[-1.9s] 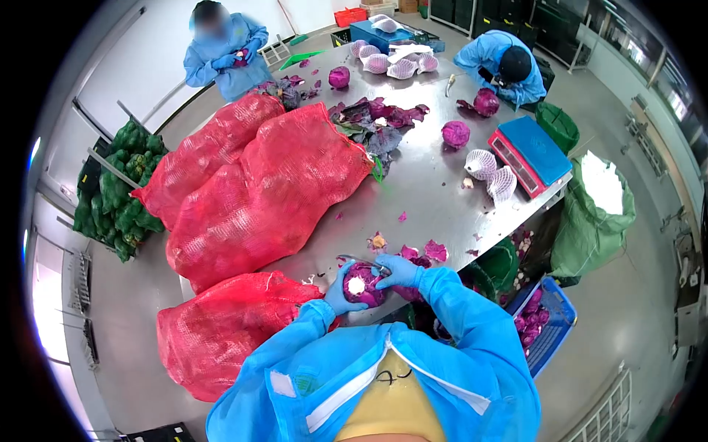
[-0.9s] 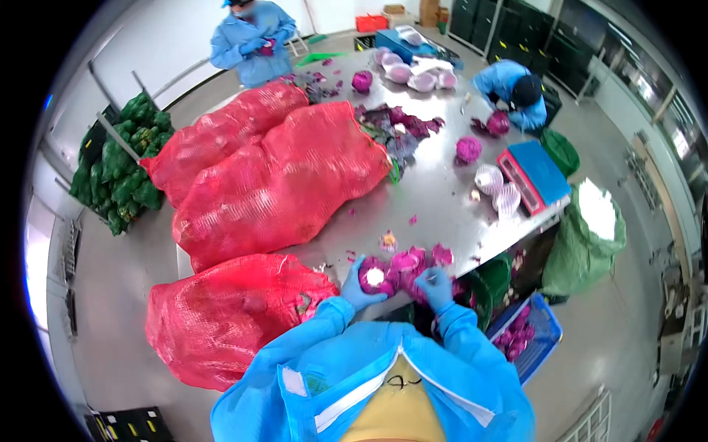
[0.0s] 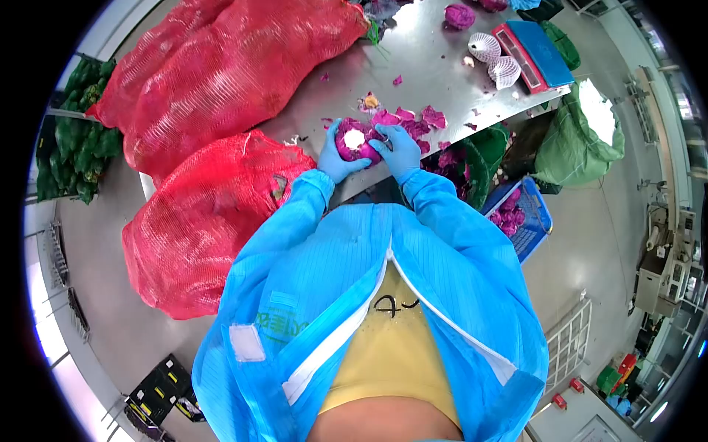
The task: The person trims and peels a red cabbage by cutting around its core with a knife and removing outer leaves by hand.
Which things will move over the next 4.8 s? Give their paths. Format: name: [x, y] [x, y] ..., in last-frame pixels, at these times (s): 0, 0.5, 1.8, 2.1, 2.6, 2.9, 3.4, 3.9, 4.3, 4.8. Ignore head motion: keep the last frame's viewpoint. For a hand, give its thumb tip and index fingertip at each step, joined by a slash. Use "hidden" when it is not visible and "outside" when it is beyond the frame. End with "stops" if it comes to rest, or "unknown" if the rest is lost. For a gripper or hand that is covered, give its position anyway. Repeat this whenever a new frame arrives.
curved knife: [377, 134] [376, 108] [362, 114] [390, 110] [377, 106] [365, 118] [377, 120] [372, 116] [420, 123] [377, 112]
left hand: [368, 164]/[338, 122] [368, 162]/[340, 121] [369, 164]/[346, 121] [368, 161]/[345, 118] [368, 151]/[344, 119] stops
right hand: [372, 145]/[379, 129] [369, 147]/[376, 123] [368, 146]/[376, 133] [377, 142]/[386, 137] [370, 136]/[378, 118] [375, 130]/[374, 116] [378, 131]/[385, 127] [378, 132]/[380, 117] [408, 141]/[413, 143] [374, 132]/[380, 109]

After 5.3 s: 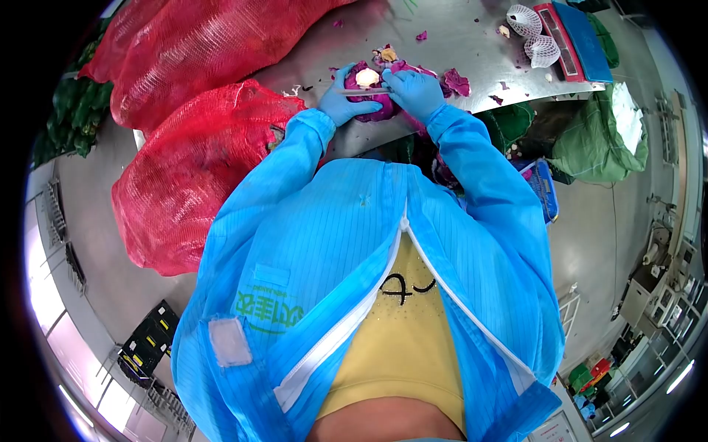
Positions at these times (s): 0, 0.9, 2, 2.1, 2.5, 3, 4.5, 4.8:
red cabbage: [370, 92] [375, 92] [375, 92] [374, 90] [370, 91] [376, 92] [365, 100] [351, 95]
curved knife: [365, 92] [382, 69] [394, 63] [392, 61] [368, 85] [368, 86] [410, 87] [424, 82]
left hand: [378, 108]/[355, 68] [380, 108]/[359, 67] [381, 109]/[363, 66] [380, 107]/[363, 65] [376, 105]/[360, 65] [382, 111]/[362, 66] [373, 129]/[334, 76] [359, 104]/[329, 84]
right hand: [387, 90]/[386, 76] [392, 87]/[395, 77] [393, 96]/[396, 75] [392, 92]/[394, 73] [394, 84]/[392, 76] [393, 95]/[396, 89] [393, 116]/[397, 107] [405, 107]/[409, 101]

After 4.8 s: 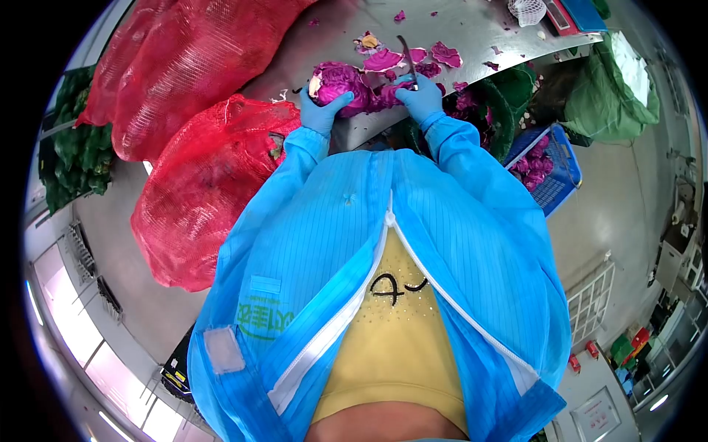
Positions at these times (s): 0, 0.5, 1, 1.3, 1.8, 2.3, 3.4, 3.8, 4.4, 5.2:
red cabbage: [338, 88] [362, 91] [362, 89] [368, 90] [367, 90] [367, 90] [359, 90] [355, 90] [359, 98] [344, 95]
curved knife: [409, 61] [387, 78] [374, 69] [412, 47] [381, 72] [403, 52] [390, 74] [433, 58] [400, 62] [383, 78]
left hand: [348, 96]/[316, 83] [372, 98]/[344, 79] [381, 97]/[346, 76] [383, 98]/[348, 73] [382, 99]/[349, 74] [374, 97]/[343, 75] [366, 93]/[343, 78] [354, 85]/[339, 84] [370, 116]/[337, 85] [338, 105]/[330, 87]
right hand: [395, 90]/[399, 83] [379, 94]/[383, 73] [383, 86]/[383, 74] [403, 72]/[409, 60] [382, 87]/[379, 75] [388, 73]/[391, 67] [393, 87]/[392, 76] [426, 84]/[430, 78] [384, 84]/[393, 81] [371, 109]/[384, 94]

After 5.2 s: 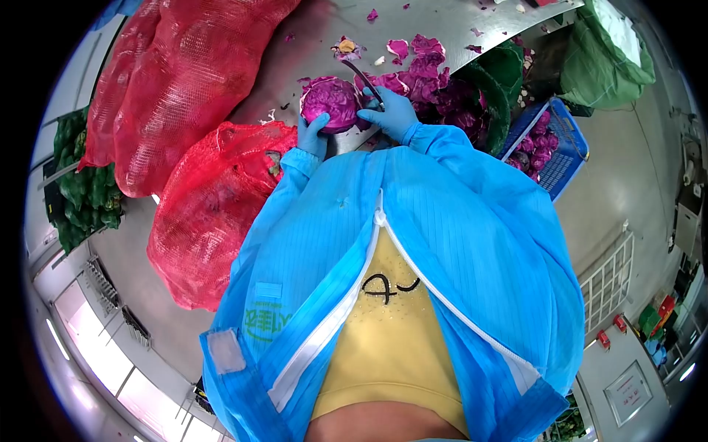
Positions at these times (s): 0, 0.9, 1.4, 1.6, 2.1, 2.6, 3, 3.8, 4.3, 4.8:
red cabbage: [330, 104] [340, 103] [326, 102] [325, 101] [343, 105] [338, 94] [337, 82] [331, 99] [343, 94] [351, 85]
curved knife: [364, 81] [363, 64] [361, 66] [384, 58] [347, 59] [383, 37] [382, 49] [353, 57] [346, 75] [353, 78]
left hand: [325, 115]/[316, 98] [335, 125]/[324, 82] [333, 98]/[308, 90] [309, 97]/[311, 90] [332, 102]/[335, 87] [314, 84]/[329, 79] [326, 70]/[328, 73] [330, 94]/[313, 92] [362, 111]/[316, 84] [371, 102]/[334, 68]
right hand: [358, 114]/[369, 97] [358, 90]/[358, 80] [363, 90]/[367, 86] [377, 82]/[378, 81] [352, 94]/[347, 73] [376, 62]/[392, 53] [385, 81]/[389, 71] [356, 85]/[349, 75] [366, 91]/[366, 73] [375, 103]/[384, 95]

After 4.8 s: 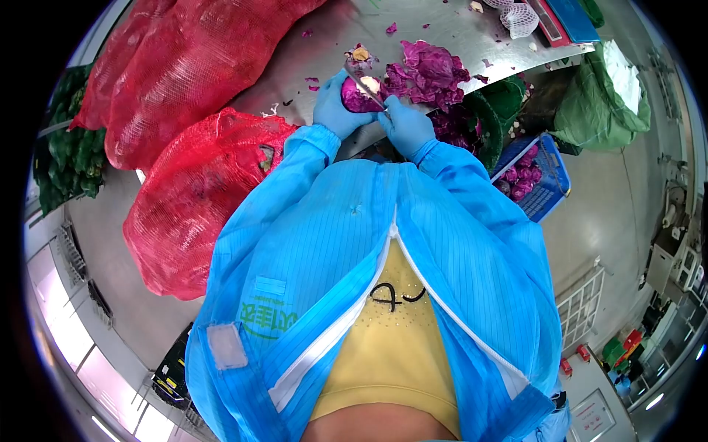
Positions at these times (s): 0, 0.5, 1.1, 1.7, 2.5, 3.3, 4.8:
red cabbage: [360, 94] [368, 96] [372, 93] [369, 100] [372, 99] [373, 103] [343, 110]
curved knife: [364, 87] [371, 99] [375, 90] [386, 81] [377, 79] [378, 69] [373, 95]
left hand: [376, 114]/[347, 74] [382, 118]/[348, 76] [383, 112]/[359, 68] [379, 125]/[351, 77] [383, 122]/[350, 74] [385, 127]/[351, 80] unknown
right hand: [380, 116]/[390, 110] [389, 125]/[397, 120] [398, 116]/[402, 112] [395, 102]/[401, 86] [389, 99]/[392, 83] [395, 82]/[397, 86] [360, 113]/[363, 96]

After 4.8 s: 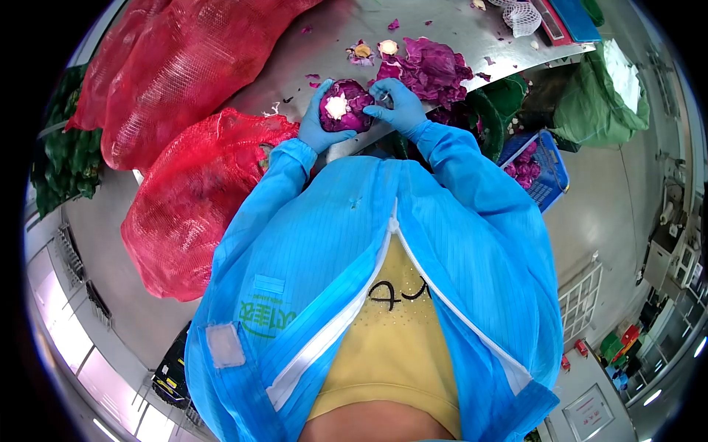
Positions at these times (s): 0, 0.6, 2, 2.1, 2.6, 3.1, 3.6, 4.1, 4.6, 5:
red cabbage: [345, 107] [344, 110] [355, 103] [356, 104] [354, 100] [356, 99] [357, 100] [355, 97] [355, 98] [348, 98]
curved knife: [376, 93] [338, 83] [362, 86] [355, 89] [350, 115] [372, 73] [377, 85] [377, 75] [383, 89] [407, 99]
right hand: [363, 110]/[366, 94] [362, 112]/[361, 94] [370, 104]/[366, 85] [370, 104]/[368, 86] [378, 114]/[374, 96] [375, 106]/[376, 83] [373, 106]/[382, 86] [365, 110]/[378, 74] [378, 103]/[380, 87] [392, 104]/[397, 93]

